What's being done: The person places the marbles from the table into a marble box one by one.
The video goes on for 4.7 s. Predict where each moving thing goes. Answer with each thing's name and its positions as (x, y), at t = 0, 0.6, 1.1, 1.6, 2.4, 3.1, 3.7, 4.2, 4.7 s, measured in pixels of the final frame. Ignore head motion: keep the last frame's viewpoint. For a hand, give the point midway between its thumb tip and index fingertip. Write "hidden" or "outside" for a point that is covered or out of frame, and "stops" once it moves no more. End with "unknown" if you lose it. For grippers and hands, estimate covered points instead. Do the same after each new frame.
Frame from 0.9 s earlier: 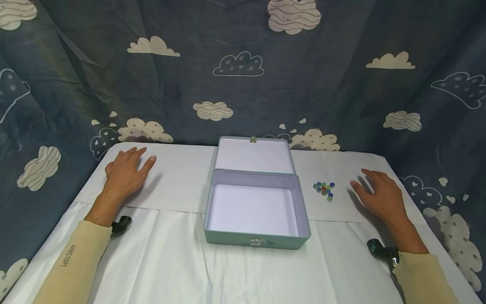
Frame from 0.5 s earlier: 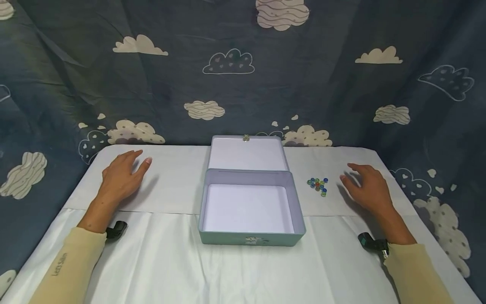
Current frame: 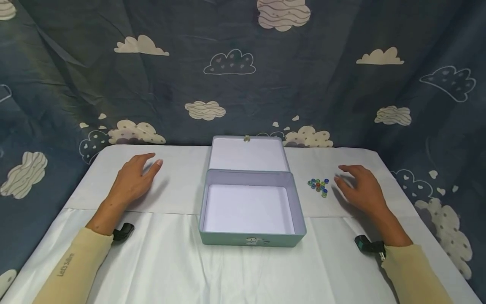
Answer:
dark blue marble: (327, 181) (327, 181) (327, 181) (327, 181) (327, 184) (323, 184) (311, 184) (299, 190) (292, 194)
left hand: (166, 158) (183, 163) (197, 169) (211, 179) (214, 185) stops
right hand: (344, 173) (337, 174) (335, 176) (332, 181) (336, 186) (331, 181) (317, 183) (304, 189) (297, 193)

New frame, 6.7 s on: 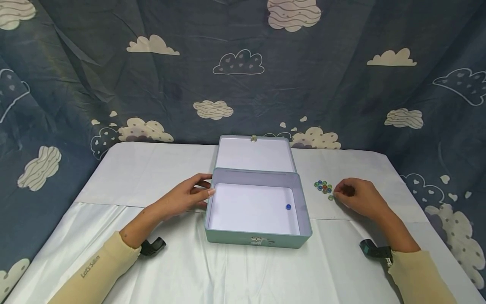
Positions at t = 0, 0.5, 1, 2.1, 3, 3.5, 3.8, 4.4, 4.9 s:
dark blue marble: (334, 193) (334, 191) (329, 187) (307, 188) (294, 203) (289, 198) (284, 195) stops
right hand: (340, 193) (340, 193) (336, 186) (313, 188) (304, 196) (314, 189) (322, 184) (336, 184) (337, 195)

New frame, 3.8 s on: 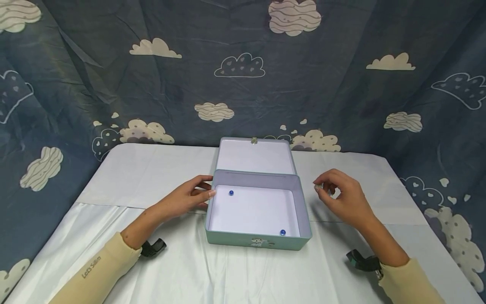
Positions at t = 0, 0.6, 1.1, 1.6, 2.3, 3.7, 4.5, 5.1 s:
yellow-green glass marble: (330, 200) (330, 200) (330, 200) (330, 200) (329, 199) (312, 200) (303, 209) (264, 217)
right hand: (322, 186) (336, 186) (337, 197) (337, 199) (337, 199) (317, 200) (309, 211) (312, 205)

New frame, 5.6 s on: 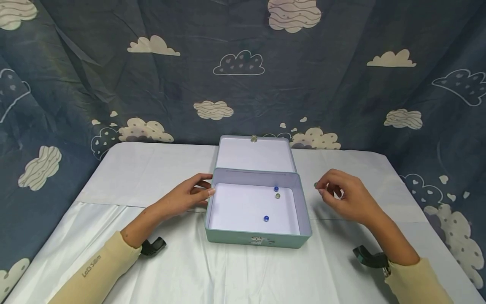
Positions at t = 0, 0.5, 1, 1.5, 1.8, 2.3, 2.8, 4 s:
light blue glass marble: hidden hidden hidden (330, 191) (330, 192) (326, 191) (320, 192) (290, 210)
right hand: (325, 190) (333, 186) (336, 191) (338, 193) (338, 192) (333, 190) (325, 191) (298, 212)

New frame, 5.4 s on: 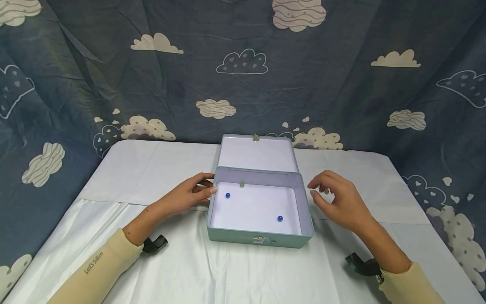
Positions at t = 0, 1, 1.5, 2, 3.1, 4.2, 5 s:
gray glass marble: (326, 192) (326, 192) (326, 192) (323, 193) (304, 201) (288, 214) (287, 215)
right hand: (317, 190) (333, 192) (333, 194) (331, 193) (311, 202) (295, 216) (295, 216)

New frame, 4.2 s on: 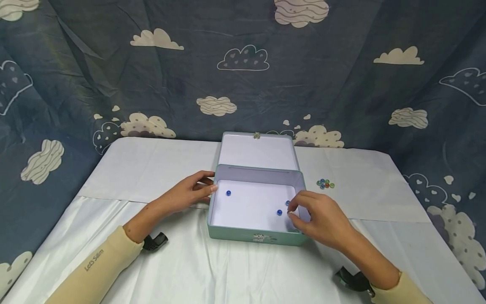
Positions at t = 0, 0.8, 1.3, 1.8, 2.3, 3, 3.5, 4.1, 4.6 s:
gray glass marble: (289, 212) (288, 214) (287, 222) stops
yellow-green glass marble: (332, 185) (332, 185) (332, 185) (332, 185) (332, 185) (332, 186) (331, 187) (321, 186) (310, 192)
right hand: (296, 214) (295, 214) (305, 203) (330, 184) (339, 186) (338, 188) (338, 189) (328, 187) (316, 193)

